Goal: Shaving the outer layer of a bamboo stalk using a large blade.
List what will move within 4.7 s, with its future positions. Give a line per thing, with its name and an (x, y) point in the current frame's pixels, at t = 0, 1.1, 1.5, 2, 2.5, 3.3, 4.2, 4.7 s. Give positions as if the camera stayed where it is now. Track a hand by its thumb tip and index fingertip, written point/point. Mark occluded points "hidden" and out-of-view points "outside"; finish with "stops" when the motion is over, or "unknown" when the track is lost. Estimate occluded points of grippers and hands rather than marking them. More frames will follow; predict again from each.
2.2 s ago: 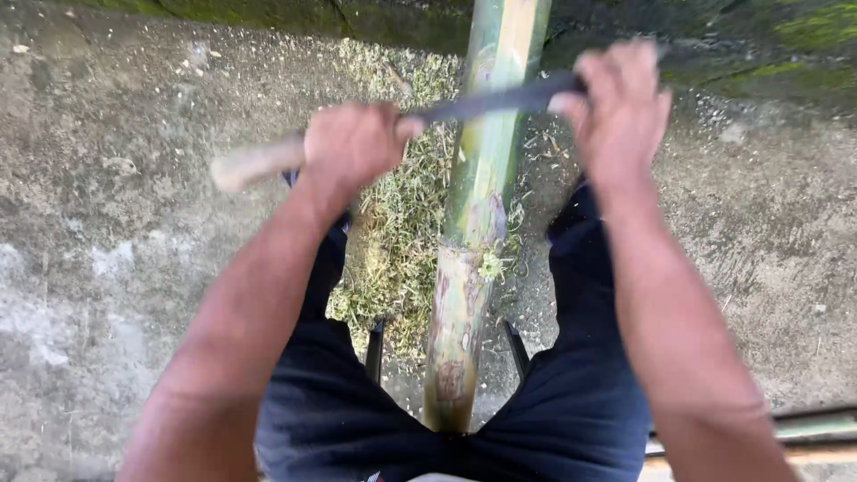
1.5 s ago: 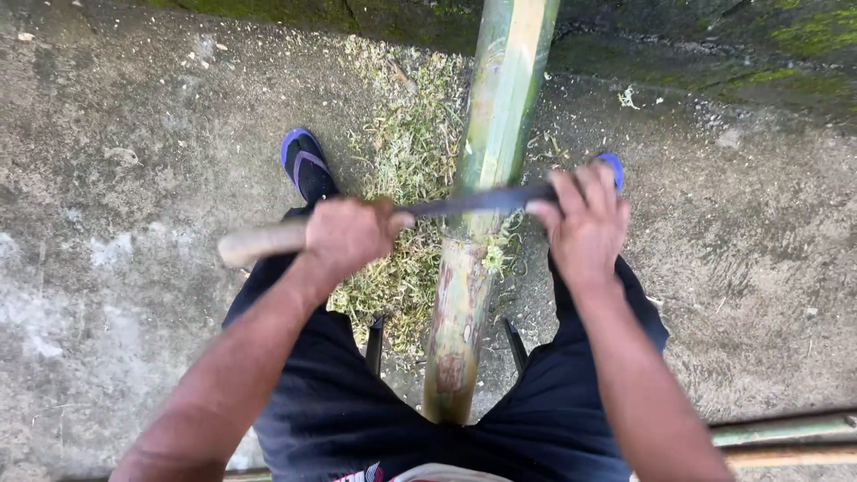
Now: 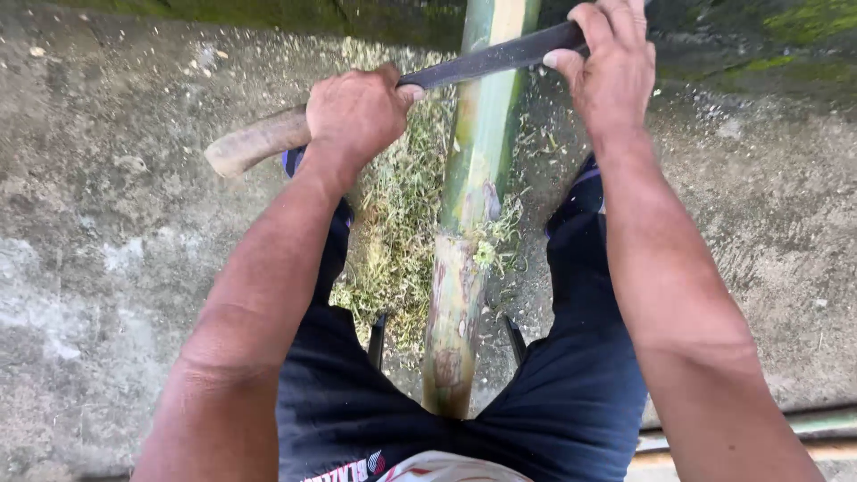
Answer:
machete with wooden handle: (428, 78) (430, 205) (428, 200) (422, 208) (424, 208) (426, 197) (436, 193) (435, 212)
left hand: (418, 95)/(388, 97) (415, 218)/(392, 216) (424, 204)/(390, 207) (414, 214)/(390, 204) (395, 213)/(390, 208) (394, 213)/(383, 214) (423, 206)/(398, 215) (421, 223)/(395, 229)
right hand: (550, 68)/(578, 31) (535, 174)/(555, 144) (534, 200)/(556, 172) (539, 212)/(560, 187) (536, 216)/(555, 195) (654, 314)/(719, 293) (674, 294)/(731, 269) (660, 287)/(714, 264)

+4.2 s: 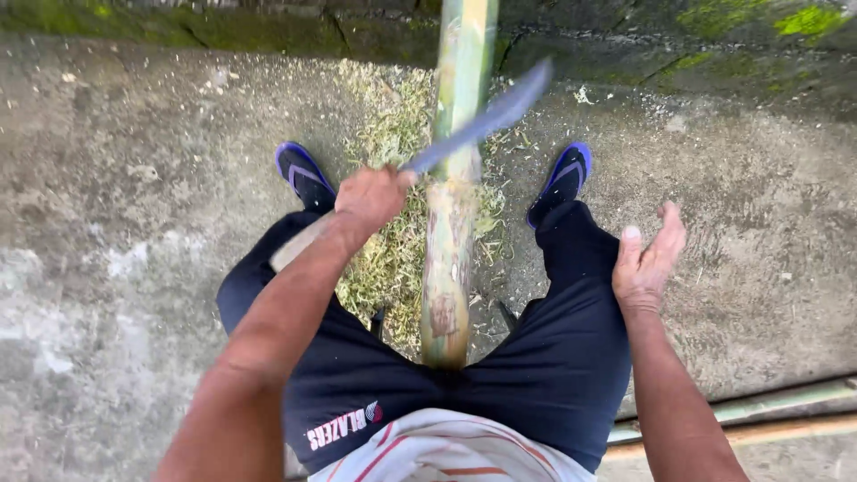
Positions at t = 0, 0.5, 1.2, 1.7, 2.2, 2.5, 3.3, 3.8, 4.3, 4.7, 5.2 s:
machete with wooden handle: (418, 163) (417, 174) (429, 144) (439, 152) (443, 175) (438, 189) (443, 190) (437, 169) (448, 170) (438, 162) (437, 183)
left hand: (407, 172)/(385, 186) (405, 181)/(383, 191) (427, 149)/(396, 157) (431, 160)/(407, 165) (435, 183)/(403, 187) (428, 194)/(407, 186) (443, 195)/(409, 203) (427, 173)/(404, 178) (430, 187)/(405, 194) (426, 173)/(402, 181) (439, 189)/(412, 196)
right hand: (626, 228)/(669, 202) (614, 224)/(655, 200) (610, 222)/(654, 198) (610, 222)/(653, 194) (615, 217)/(657, 190) (616, 218)/(658, 191) (622, 221)/(664, 195) (622, 224)/(665, 197) (623, 220)/(664, 193) (609, 218)/(644, 186) (601, 140)/(629, 114)

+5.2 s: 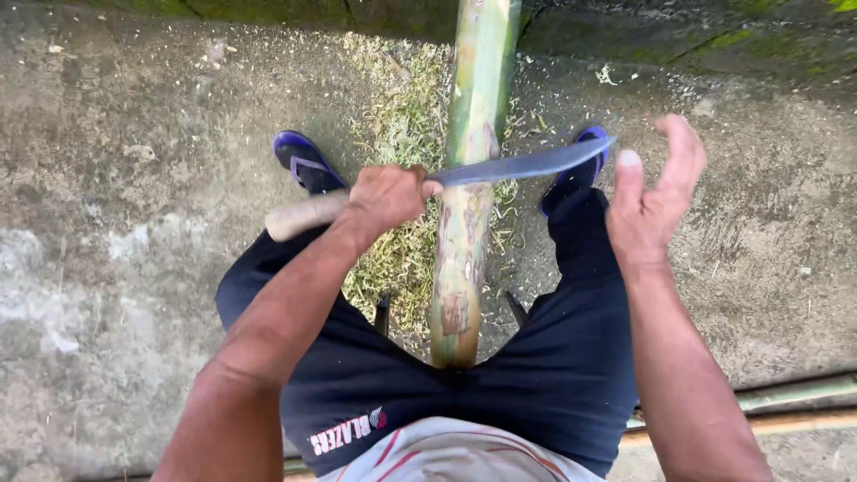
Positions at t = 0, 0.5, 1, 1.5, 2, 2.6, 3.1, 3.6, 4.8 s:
machete with wooden handle: (442, 178) (431, 151) (426, 130) (430, 155) (430, 200) (420, 210) (349, 101) (370, 72) (417, 177)
left hand: (444, 186)/(415, 190) (428, 154)/(402, 150) (427, 129)/(399, 126) (423, 154)/(396, 154) (433, 217)/(411, 205) (385, 232)/(377, 213) (370, 157)/(358, 166) (385, 126)/(372, 135) (381, 189)/(365, 177)
right hand: (626, 148)/(660, 118) (543, 151)/(564, 132) (542, 138)/(568, 125) (538, 154)/(556, 139) (546, 187)/(566, 171) (566, 188)/(568, 163) (445, 180)/(468, 127) (433, 1)/outside (535, 182)/(549, 138)

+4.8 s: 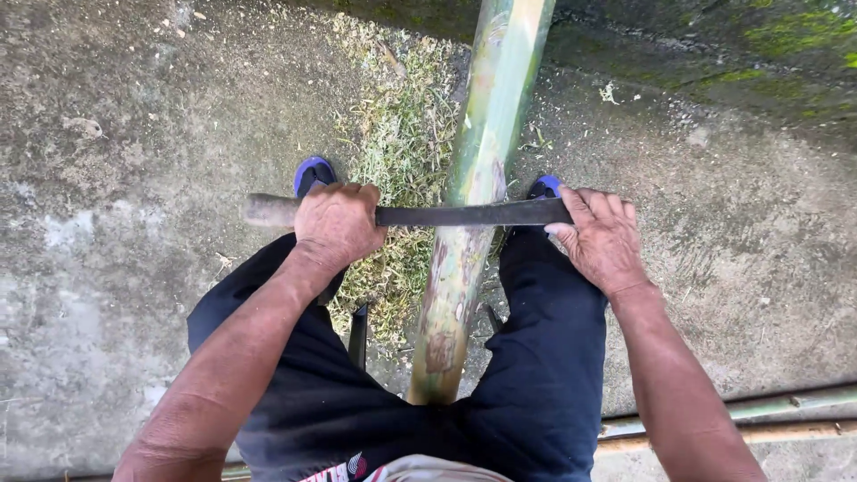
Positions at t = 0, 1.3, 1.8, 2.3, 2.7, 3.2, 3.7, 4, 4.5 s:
machete with wooden handle: (422, 216) (445, 5) (429, 97) (427, 188) (452, 181) (337, 237) (313, 272) (300, 260) (315, 256)
thick green bamboo stalk: (477, 194) (477, 194) (477, 194) (477, 194) (477, 194) (502, 132) (497, 197) (496, 181) (489, 183)
left hand: (381, 226)/(365, 212) (383, 7)/(382, 5) (380, 100)/(361, 97) (368, 193)/(358, 191) (403, 219)/(401, 207) (373, 280)/(378, 286) (325, 271)/(341, 273) (321, 274)/(336, 276) (340, 267)/(347, 271)
right hand: (545, 232)/(561, 187) (586, 26)/outside (573, 115)/(594, 76) (551, 196)/(576, 151) (586, 165)/(652, 122) (483, 318)/(511, 287) (456, 366)/(468, 323) (421, 359)/(424, 314) (537, 231)/(579, 215)

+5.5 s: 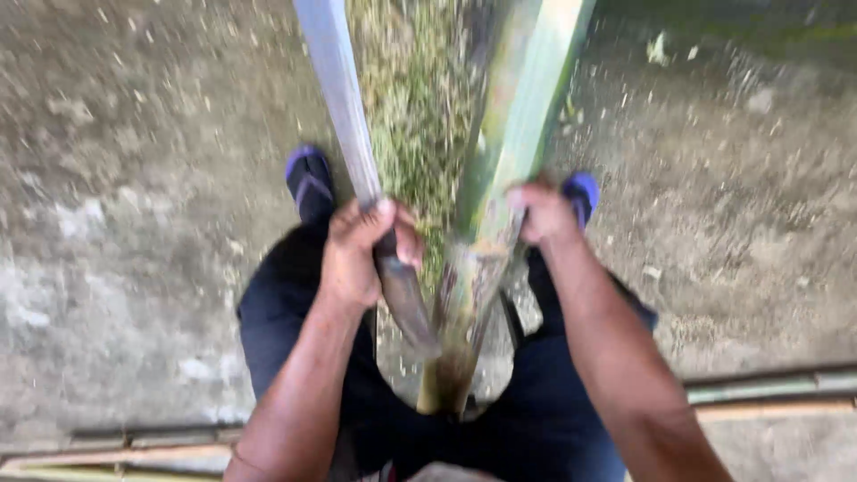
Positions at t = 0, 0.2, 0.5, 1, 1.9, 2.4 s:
machete with wooden handle: (362, 174) (362, 143) (362, 158) (364, 186) (377, 211) (399, 225)
thick green bamboo stalk: (498, 194) (499, 173) (502, 178) (515, 176) stops
left hand: (384, 201)/(404, 218) (389, 195)/(403, 212) (387, 199)/(402, 216) (386, 240)/(397, 254) (382, 258)/(405, 270) (405, 267)/(416, 280)
right hand: (510, 196)/(490, 154) (486, 215)/(477, 179) (478, 220)/(488, 176) (540, 233)/(553, 196) (782, 478)/(707, 406) (721, 402)/(656, 342)

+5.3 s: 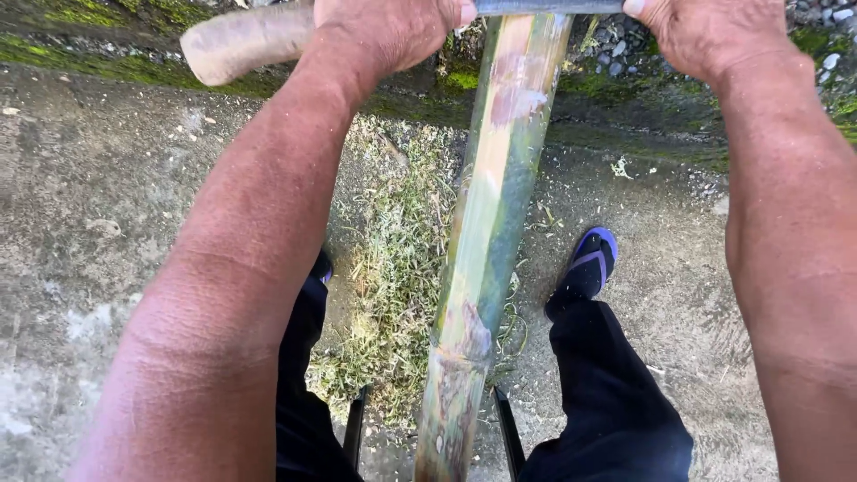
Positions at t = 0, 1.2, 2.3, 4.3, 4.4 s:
machete with wooden handle: (489, 5) (424, 327) (476, 23) (441, 90) (438, 148)
left hand: (475, 9)/(442, 14) (424, 354)/(388, 341) (466, 34)/(410, 39) (444, 95)/(396, 97) (437, 155)/(387, 167)
right hand: (621, 15)/(656, 7) (545, 324)/(575, 293) (603, 30)/outside (572, 100)/(614, 61) (557, 160)/(600, 128)

